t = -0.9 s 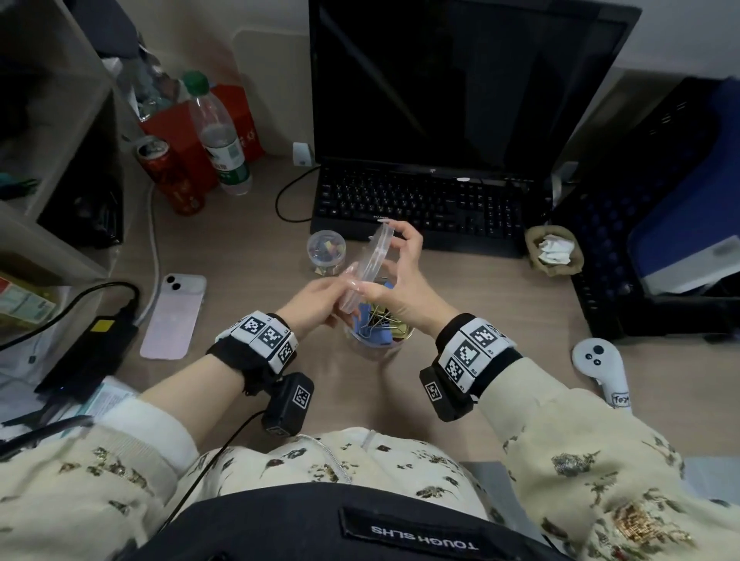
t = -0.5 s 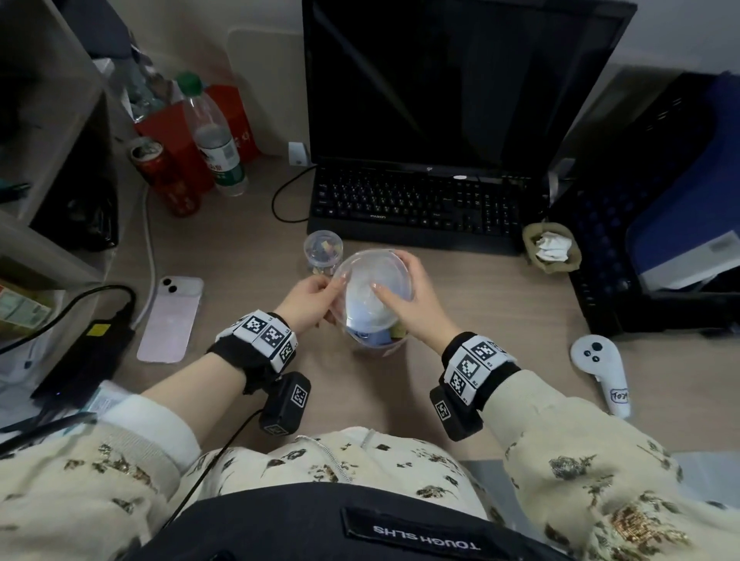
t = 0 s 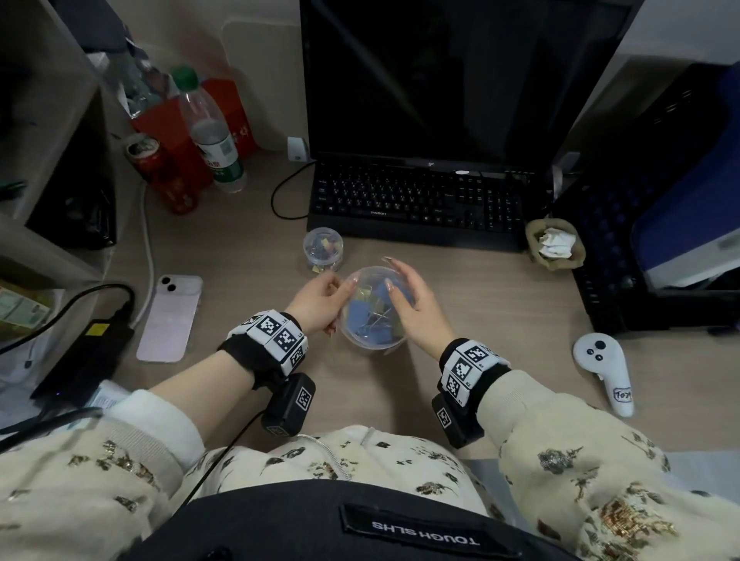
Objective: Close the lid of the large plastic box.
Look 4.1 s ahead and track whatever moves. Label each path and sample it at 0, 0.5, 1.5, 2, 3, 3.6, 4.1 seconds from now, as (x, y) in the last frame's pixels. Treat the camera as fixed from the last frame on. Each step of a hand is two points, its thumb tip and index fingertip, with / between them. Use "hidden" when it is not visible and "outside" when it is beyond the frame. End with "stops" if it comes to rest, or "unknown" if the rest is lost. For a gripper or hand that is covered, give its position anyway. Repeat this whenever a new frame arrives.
large clear round plastic lid: (376, 305) (376, 308) (376, 309) (373, 306) (375, 310) (376, 310) (385, 292)
large clear plastic box of binder clips: (375, 317) (375, 319) (374, 318) (372, 316) (373, 319) (374, 318) (384, 302)
left hand: (356, 278)/(345, 295) (354, 285)/(351, 277) (348, 285)/(353, 288) (349, 284)/(357, 294) (352, 283)/(356, 297) (353, 287)/(358, 294) (349, 266)/(358, 278)
right hand: (387, 284)/(386, 261) (392, 286)/(395, 267) (394, 284)/(396, 270) (365, 354)/(364, 272) (361, 358)/(367, 273) (353, 351)/(379, 273) (365, 333)/(388, 260)

